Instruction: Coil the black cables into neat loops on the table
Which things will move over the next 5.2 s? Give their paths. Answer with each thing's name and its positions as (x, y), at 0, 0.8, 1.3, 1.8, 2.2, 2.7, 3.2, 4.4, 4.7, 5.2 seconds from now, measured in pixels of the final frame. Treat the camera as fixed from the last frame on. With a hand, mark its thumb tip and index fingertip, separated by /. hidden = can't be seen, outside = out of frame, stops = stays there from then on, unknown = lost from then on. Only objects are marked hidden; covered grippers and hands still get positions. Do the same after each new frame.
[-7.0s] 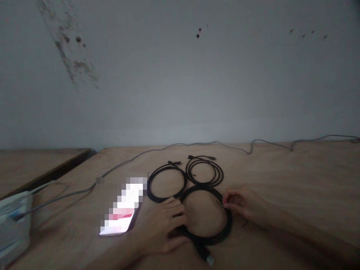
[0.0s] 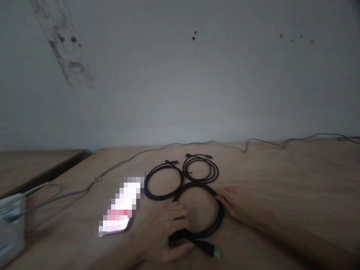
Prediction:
thick black coiled HDMI cable: (197, 212) (201, 213) (198, 213) (199, 213) (201, 223) (202, 224) (203, 226) (198, 220) stops
left hand: (192, 246)/(190, 237) (195, 245)/(191, 236) (195, 246)/(192, 226) (179, 199)/(180, 199) (180, 199)/(182, 204) (180, 207)/(182, 205) (181, 209)/(187, 207) (181, 211)/(180, 210) (180, 211)/(174, 218) (176, 199)/(181, 198)
right hand: (218, 197)/(216, 197) (217, 201)/(229, 215) (217, 199)/(220, 209) (218, 195)/(221, 204) (218, 196)/(220, 202) (219, 196)/(219, 202) (219, 199)/(216, 204) (220, 198)/(226, 208) (215, 192)/(225, 204) (225, 201)/(211, 195)

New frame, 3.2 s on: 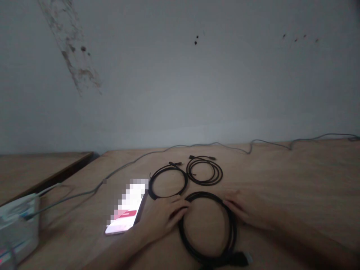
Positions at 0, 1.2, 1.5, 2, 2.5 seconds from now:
thick black coiled HDMI cable: (208, 228) (202, 221) stops
left hand: (186, 210)/(191, 208) (185, 212)/(184, 211) (184, 212)/(178, 220) (180, 200)/(186, 200) (194, 199)/(202, 192)
right hand: (224, 201)/(221, 206) (224, 200)/(231, 210) (219, 193)/(229, 206) (229, 203)/(215, 196) (230, 202)/(217, 198)

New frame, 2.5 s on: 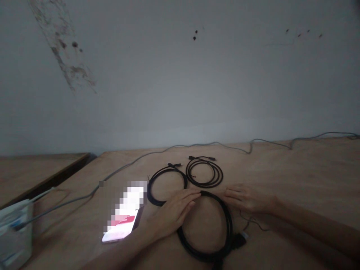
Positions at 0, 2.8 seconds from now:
thick black coiled HDMI cable: (205, 226) (209, 231)
left hand: (194, 204)/(202, 196) (194, 211)/(199, 210)
right hand: (231, 205)/(218, 202) (219, 196)/(220, 203)

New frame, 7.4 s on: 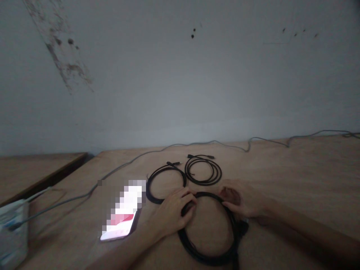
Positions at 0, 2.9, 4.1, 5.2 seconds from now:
left hand: (192, 209)/(198, 207) (191, 208)/(197, 207) (191, 211)/(200, 200) (191, 210)/(199, 200)
right hand: (221, 201)/(220, 197) (210, 201)/(208, 196) (210, 200)/(217, 200) (218, 198)/(216, 200)

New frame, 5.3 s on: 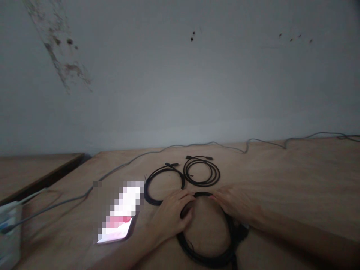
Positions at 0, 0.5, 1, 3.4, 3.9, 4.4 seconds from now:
right hand: (216, 199)/(213, 199) (216, 198)/(212, 199) (221, 199)/(213, 191) (219, 179)/(221, 186) (223, 198)/(214, 198) (213, 200)/(209, 192)

